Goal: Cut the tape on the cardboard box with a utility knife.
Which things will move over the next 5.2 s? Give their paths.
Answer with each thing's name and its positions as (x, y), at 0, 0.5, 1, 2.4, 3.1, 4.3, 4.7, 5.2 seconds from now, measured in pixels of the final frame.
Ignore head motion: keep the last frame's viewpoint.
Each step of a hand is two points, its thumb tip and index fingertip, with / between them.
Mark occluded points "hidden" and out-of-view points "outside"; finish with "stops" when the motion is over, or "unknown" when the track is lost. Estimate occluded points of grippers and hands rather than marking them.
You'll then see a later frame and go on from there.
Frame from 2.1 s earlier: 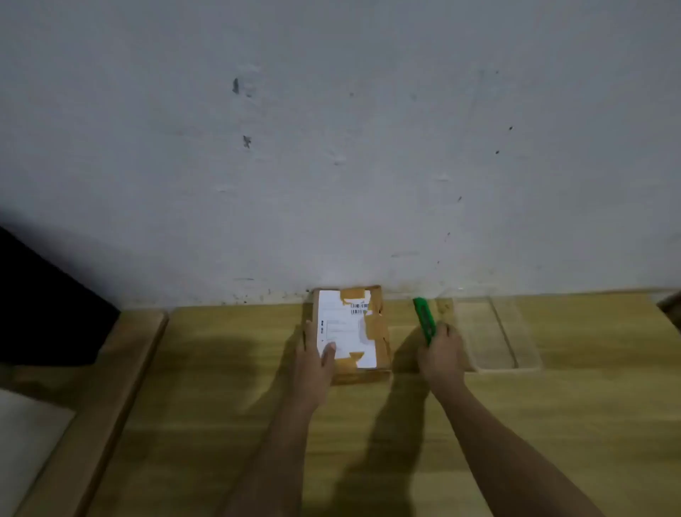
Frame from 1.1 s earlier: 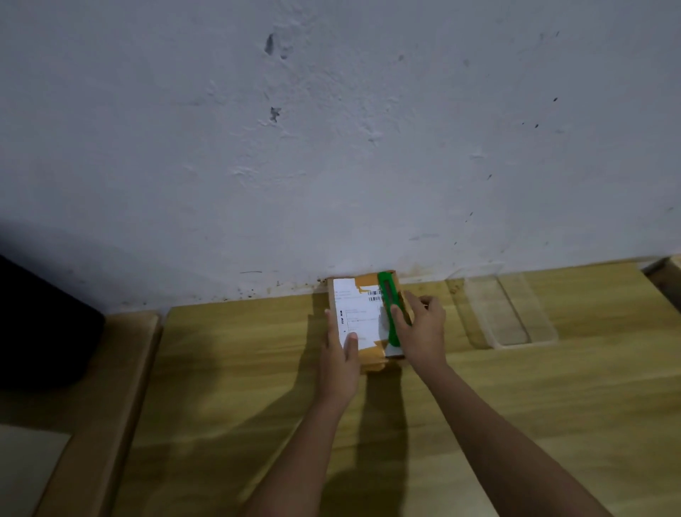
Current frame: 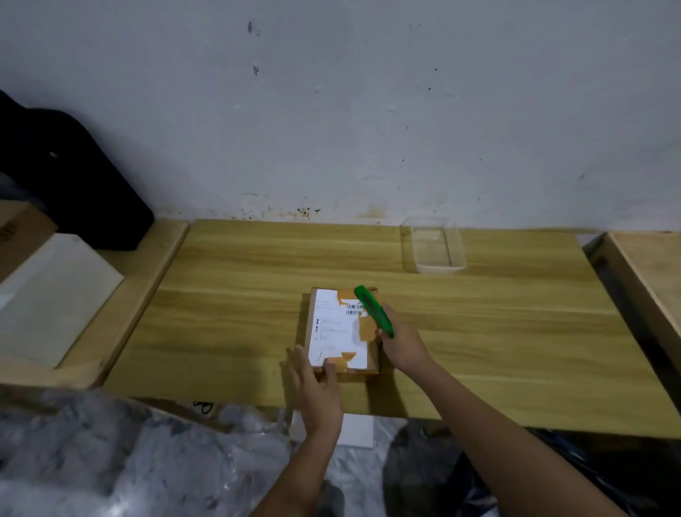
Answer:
cardboard box: (343, 330) (336, 304) (340, 300) (350, 309) (358, 312) (362, 313) (365, 314) (350, 312)
green utility knife: (375, 310) (386, 290) (385, 278) (418, 299) (411, 303) (441, 302) (417, 298) (420, 301)
left hand: (330, 359)/(297, 344) (299, 305)/(288, 290) (315, 294)/(290, 282) (333, 316)/(311, 292) (378, 342)/(328, 303) (365, 330)/(332, 309) (355, 303)/(338, 273) (347, 327)/(310, 307)
right hand: (382, 329)/(384, 298) (393, 304)/(392, 281) (391, 283)/(387, 269) (427, 308)/(428, 292) (421, 310)/(417, 297) (453, 310)/(452, 294) (427, 305)/(426, 292) (431, 309)/(430, 294)

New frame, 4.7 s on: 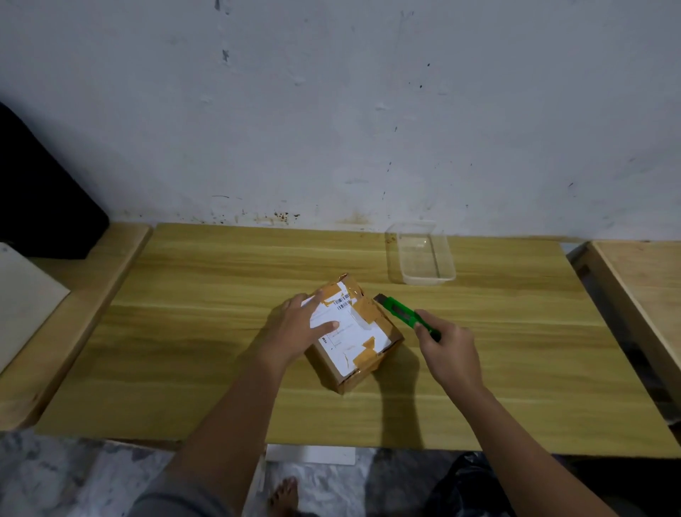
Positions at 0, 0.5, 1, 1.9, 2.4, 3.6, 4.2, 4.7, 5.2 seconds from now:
cardboard box: (349, 332) (334, 330) (338, 332) (339, 331) (336, 325) (313, 285) (312, 282) (314, 284) (311, 317)
green utility knife: (406, 316) (409, 315) (401, 319) (429, 336) (418, 322) (376, 261) (374, 255) stops
left hand: (338, 320)/(319, 286) (330, 349)/(289, 326) (353, 363)/(301, 323) (344, 359)/(299, 333) (325, 343)/(285, 340) (295, 260)/(283, 243) (296, 259)/(283, 236) (295, 279)/(280, 259) (261, 313)/(255, 302)
right hand: (419, 324)/(417, 308) (424, 328)/(421, 311) (415, 329)/(411, 312) (450, 359)/(445, 335) (428, 331)/(435, 324) (372, 257)/(380, 249) (369, 251)/(376, 251) (325, 235)/(318, 233) (356, 309)/(361, 298)

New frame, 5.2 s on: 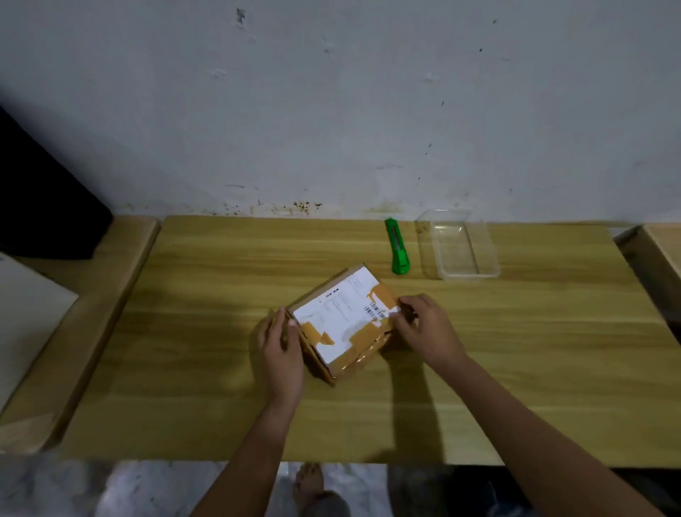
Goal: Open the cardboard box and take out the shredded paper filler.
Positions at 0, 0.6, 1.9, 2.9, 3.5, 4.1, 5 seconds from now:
cardboard box: (344, 322) (366, 332) (370, 297) (376, 312) stops
shredded white paper filler: hidden hidden (370, 327) (368, 333) (370, 329) (370, 332) (427, 288)
left hand: (291, 322)/(283, 308) (316, 305)/(315, 295) (320, 305)/(315, 289) (352, 350)/(358, 305) (367, 357)/(357, 308) (372, 364)/(361, 313) (424, 334)/(423, 262)
right hand: (395, 314)/(399, 300) (383, 359)/(378, 350) (411, 283)/(414, 258) (373, 356)/(372, 300) (374, 353)/(370, 302) (369, 360)/(373, 311) (442, 333)/(430, 258)

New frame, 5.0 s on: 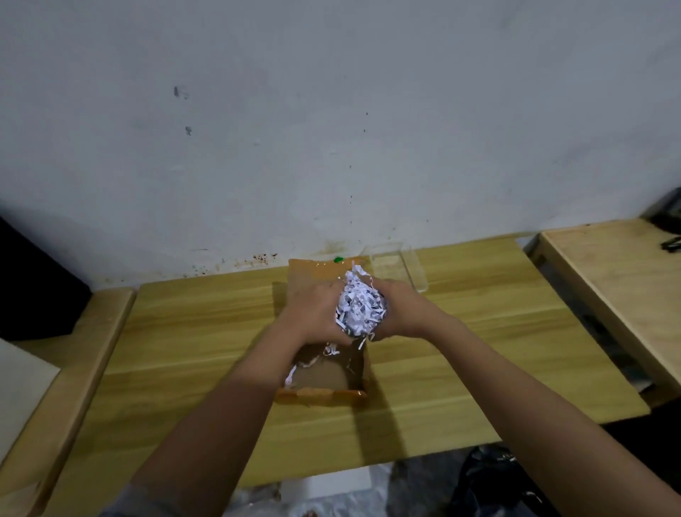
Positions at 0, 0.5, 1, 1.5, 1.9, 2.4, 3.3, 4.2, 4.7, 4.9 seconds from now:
cardboard box: (325, 352) (325, 352) (325, 352) (325, 352) (325, 352) (324, 334) (335, 333) stops
shredded white paper filler: (360, 306) (489, 360) (464, 361) (471, 357) (471, 360) (477, 356) stops
small bunch of paper scraps: (309, 365) (309, 365) (309, 365) (309, 365) (309, 365) (309, 365) (309, 365) (296, 356) (298, 348) (304, 346)
left hand: (355, 341)/(349, 285) (486, 385)/(486, 333) (467, 383)/(465, 328) (465, 369)/(468, 327) (448, 341)/(443, 314) (281, 323)/(274, 320) (288, 324)/(295, 326) (288, 326)/(290, 325) stops
right hand: (368, 336)/(352, 280) (491, 378)/(489, 329) (468, 375)/(480, 327) (502, 374)/(500, 334) (487, 337)/(480, 320) (344, 355)/(336, 342) (333, 367)/(319, 381) (304, 378)/(290, 384) (299, 369)/(302, 337) (290, 361)/(289, 339)

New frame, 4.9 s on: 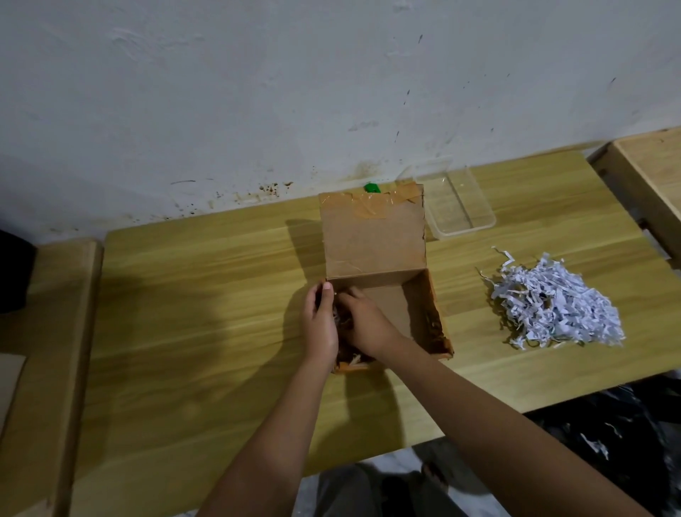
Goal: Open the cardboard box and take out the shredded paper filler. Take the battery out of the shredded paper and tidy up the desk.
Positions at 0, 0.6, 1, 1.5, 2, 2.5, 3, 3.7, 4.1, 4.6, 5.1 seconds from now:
shredded white paper filler: (553, 303) (553, 303) (553, 303) (553, 303) (537, 300) (591, 290) (488, 287) (494, 288) (501, 285) (513, 280) (491, 291)
small bunch of paper scraps: (350, 307) (379, 302) (494, 293) (460, 318) hidden hidden hidden hidden hidden hidden hidden
green battery pack with red strip: hidden hidden hidden hidden hidden (552, 289) (538, 291) (530, 292) (583, 258) (569, 246) (558, 267)
left hand: (327, 284)/(322, 280) (328, 285)/(325, 280) (327, 283)/(324, 281) (318, 288)/(316, 285) (542, 309)/(535, 278) (516, 292)/(492, 281) (492, 321)/(479, 282) (512, 312)/(477, 281) (507, 307)/(480, 281) (521, 289)/(499, 264) (562, 299)/(516, 267)
right hand: (335, 325)/(328, 297) (373, 307)/(369, 301) (484, 295)/(484, 286) (480, 308)/(477, 291) (555, 315)/(554, 277) (647, 297)/(636, 276) (581, 289)/(562, 276) (553, 299)/(540, 284) (601, 258)/(589, 246) (590, 248)/(578, 240) (573, 263)/(566, 253)

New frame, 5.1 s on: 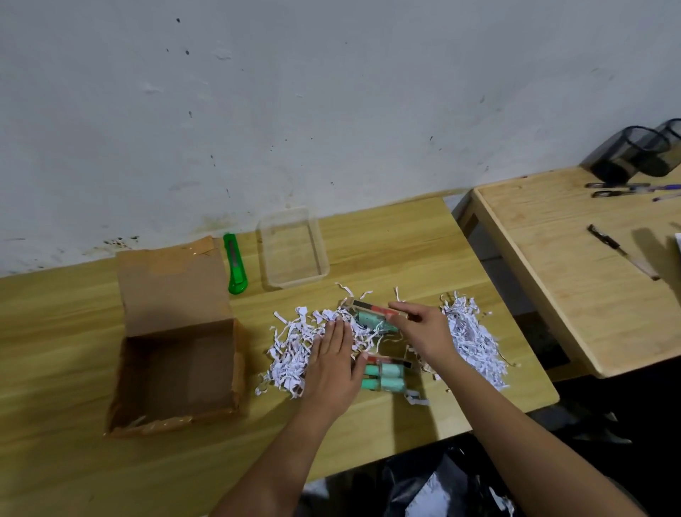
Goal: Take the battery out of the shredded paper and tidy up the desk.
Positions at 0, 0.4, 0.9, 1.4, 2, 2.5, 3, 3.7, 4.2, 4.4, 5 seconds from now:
shredded white paper filler: (311, 343) (338, 329) (338, 329) (338, 329) (338, 329) (338, 329) (338, 329) (338, 329) (338, 329) (346, 332) (384, 355)
green battery pack with red strip: (378, 317) (381, 320) (378, 309) (377, 258) (339, 232) stops
green battery pack with red strip: (385, 374) (385, 374) (385, 374) (385, 374) (385, 374) (385, 374) (379, 375) (384, 248) (381, 259) stops
left hand: (365, 352)/(346, 316) (390, 358)/(385, 322) (383, 367)/(385, 337) (346, 338)/(339, 314) (324, 344)/(318, 323) (324, 343)/(318, 322) (323, 345)/(316, 317) (323, 343)/(316, 322) (324, 338)/(320, 328) (322, 343)/(307, 319) (359, 371)/(360, 353)
right hand: (389, 313)/(389, 302) (397, 318)/(392, 307) (396, 307)/(396, 300) (396, 261)/(400, 257) (355, 235)/(355, 231) (368, 354)/(369, 344) (381, 393)/(375, 350) (381, 261)/(389, 239) (395, 279)/(409, 253) (403, 322)/(434, 280) (397, 382)/(396, 373)

